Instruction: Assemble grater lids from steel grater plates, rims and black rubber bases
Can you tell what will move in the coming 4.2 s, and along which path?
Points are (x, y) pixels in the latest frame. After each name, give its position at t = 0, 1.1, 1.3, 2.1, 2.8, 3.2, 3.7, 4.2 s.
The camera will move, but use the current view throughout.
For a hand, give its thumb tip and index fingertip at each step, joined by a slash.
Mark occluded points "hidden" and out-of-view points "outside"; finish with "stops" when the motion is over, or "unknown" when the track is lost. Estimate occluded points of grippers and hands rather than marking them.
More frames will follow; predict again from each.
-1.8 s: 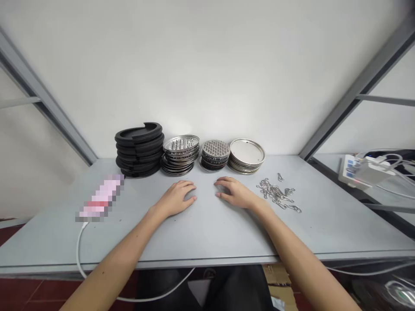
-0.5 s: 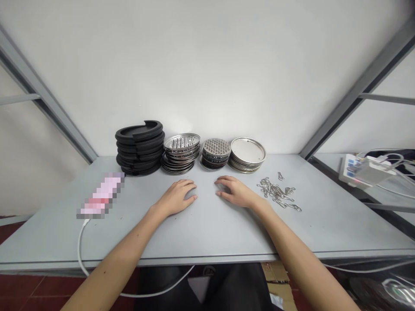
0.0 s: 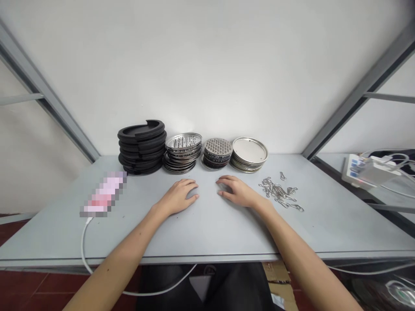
black rubber base: (141, 130) (145, 129) (145, 127) (213, 204) (194, 194) (188, 198) (173, 198) (174, 197)
left hand: (198, 196)/(200, 187) (155, 138)/(153, 133) (156, 133)/(151, 129) (188, 201)/(197, 199) (174, 185)/(185, 180) (177, 193)/(187, 184) (170, 185)/(174, 179) (180, 198)/(183, 190)
right hand: (219, 192)/(216, 183) (220, 192)/(216, 183) (219, 192)/(216, 183) (230, 168)/(219, 172) (214, 201)/(209, 200) (211, 210)/(203, 206) (246, 161)/(245, 155) (257, 150)/(254, 149)

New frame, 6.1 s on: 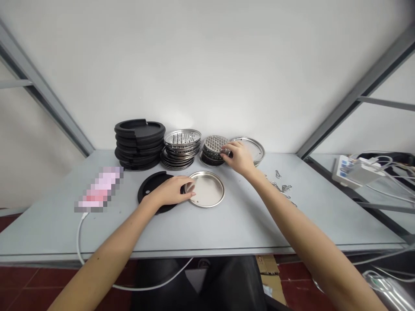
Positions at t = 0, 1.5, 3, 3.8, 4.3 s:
plain steel rimmed plate: (206, 188) (205, 189) (208, 196) stops
small perforated grater disc: (216, 143) (219, 135) (210, 188) (207, 189) (206, 191)
left hand: (194, 194)/(197, 185) (194, 196)/(195, 188) (193, 203)/(198, 181) (196, 189)/(196, 186) (195, 189)/(197, 185)
right hand: (222, 154)/(221, 150) (227, 138)/(222, 138) (226, 184)/(225, 185) (220, 184)/(217, 181) (223, 183)/(220, 177)

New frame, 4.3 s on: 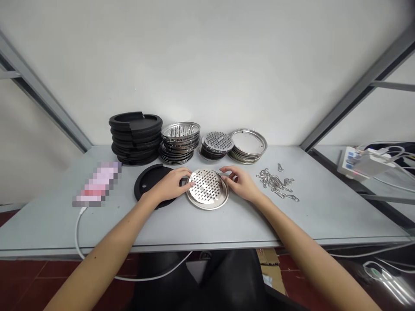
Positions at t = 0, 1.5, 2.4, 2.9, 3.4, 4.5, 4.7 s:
left hand: (194, 184)/(195, 179) (196, 191)/(196, 180) (197, 191)/(197, 181) (197, 189)/(198, 180) (196, 207)/(199, 176) (196, 214)/(200, 180) (196, 213)/(201, 180)
right hand: (223, 177)/(220, 171) (217, 187)/(213, 176) (218, 191)/(214, 180) (222, 180)/(217, 182) (220, 184)/(215, 178) (213, 188)/(210, 178) (213, 188)/(210, 179)

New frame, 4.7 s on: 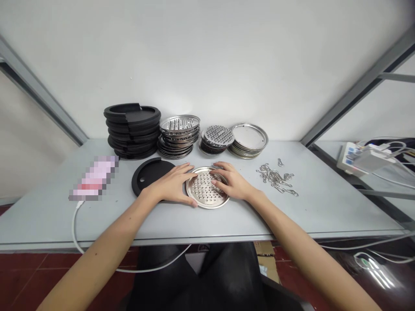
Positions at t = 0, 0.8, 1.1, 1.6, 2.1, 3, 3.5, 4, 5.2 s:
right hand: (212, 182)/(209, 173) (210, 182)/(208, 170) (209, 183)/(207, 171) (209, 181)/(207, 174) (210, 180)/(207, 169) (212, 175)/(207, 174) (214, 174)/(208, 169) (213, 174)/(207, 173) (223, 166)/(216, 169)

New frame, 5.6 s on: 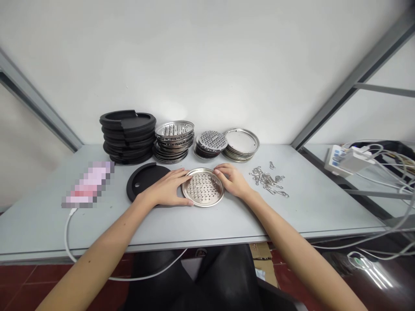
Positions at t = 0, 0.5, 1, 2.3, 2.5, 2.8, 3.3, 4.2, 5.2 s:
rimmed perforated steel grater lid: (174, 129) (174, 129) (174, 129) (180, 127) (184, 123) (210, 149) (204, 162) (203, 166) (202, 182)
right hand: (215, 172)/(211, 175) (217, 172)/(213, 172) (218, 171)/(214, 173) (220, 170)/(216, 171) (220, 170)/(216, 171) (233, 161)/(234, 145) (228, 165)/(227, 151) (220, 170)/(219, 156) (217, 203)/(213, 166)

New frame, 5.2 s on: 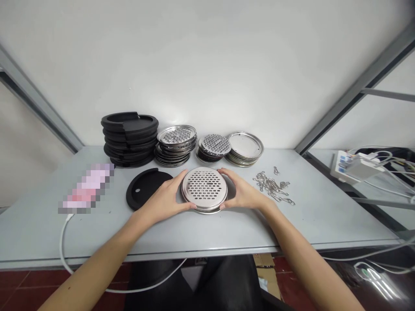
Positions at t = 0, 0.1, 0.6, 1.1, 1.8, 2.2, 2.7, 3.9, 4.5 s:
plain steel rimmed plate: (205, 199) (205, 198) (207, 195) (209, 195) (210, 194) (210, 193) (209, 194) (211, 188) (221, 173)
rimmed perforated steel grater lid: (204, 187) (206, 191) (207, 191) (208, 191) (209, 191) (210, 190) (209, 190) (210, 183) (219, 168)
left hand: (195, 206)/(191, 169) (195, 206)/(194, 174) (198, 214)/(198, 179) (201, 216)/(198, 178) (204, 214)/(200, 180) (202, 215)/(199, 182) (202, 214)/(198, 183) (196, 191)/(199, 183) (200, 176)/(206, 166)
right hand: (220, 210)/(216, 171) (222, 213)/(216, 173) (223, 212)/(216, 175) (224, 210)/(216, 176) (227, 209)/(221, 175) (224, 211)/(216, 174) (222, 210)/(215, 177) (219, 193)/(215, 182) (230, 178)/(234, 159)

